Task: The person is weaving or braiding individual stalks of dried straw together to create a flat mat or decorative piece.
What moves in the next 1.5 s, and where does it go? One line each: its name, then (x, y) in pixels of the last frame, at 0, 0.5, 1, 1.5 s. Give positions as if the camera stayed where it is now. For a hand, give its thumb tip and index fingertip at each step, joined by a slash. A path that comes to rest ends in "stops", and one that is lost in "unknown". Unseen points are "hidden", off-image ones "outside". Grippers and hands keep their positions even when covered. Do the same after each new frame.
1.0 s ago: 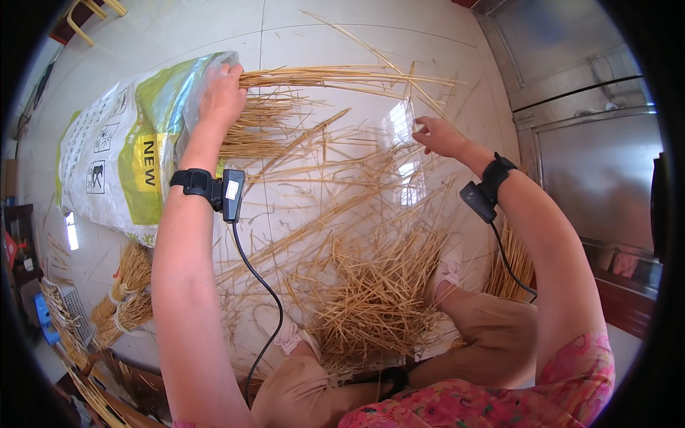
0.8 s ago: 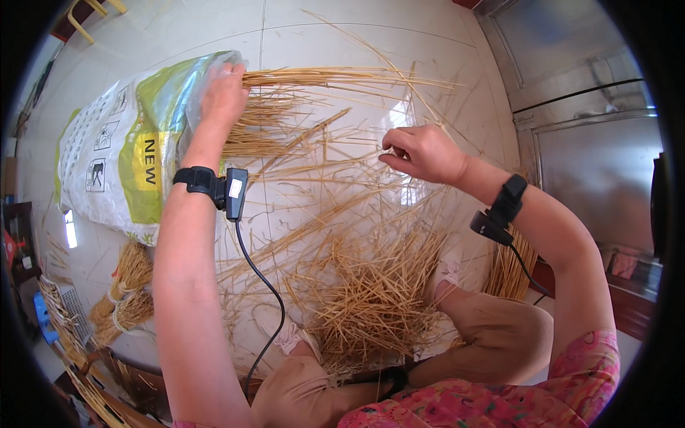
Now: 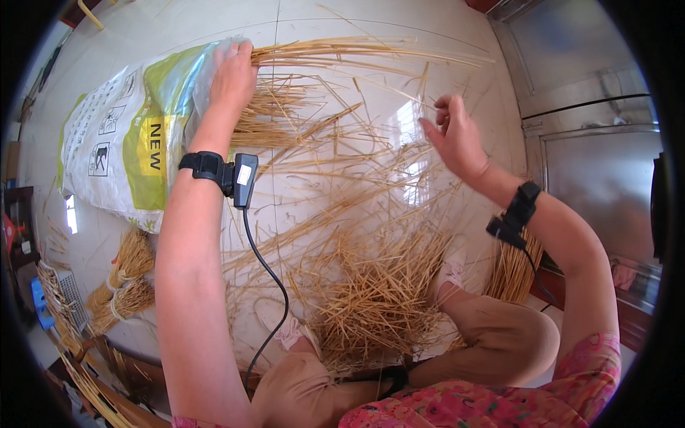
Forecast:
bunch of long straw stalks: (345, 49) (344, 22) (349, 14) (383, 6)
left hand: (251, 65)/(249, 48) (246, 49)/(238, 32) (256, 76)/(223, 49) (243, 85)/(207, 50)
right hand: (425, 126)/(438, 107) (295, 103)/(301, 83) (262, 29)/(264, 32) outside

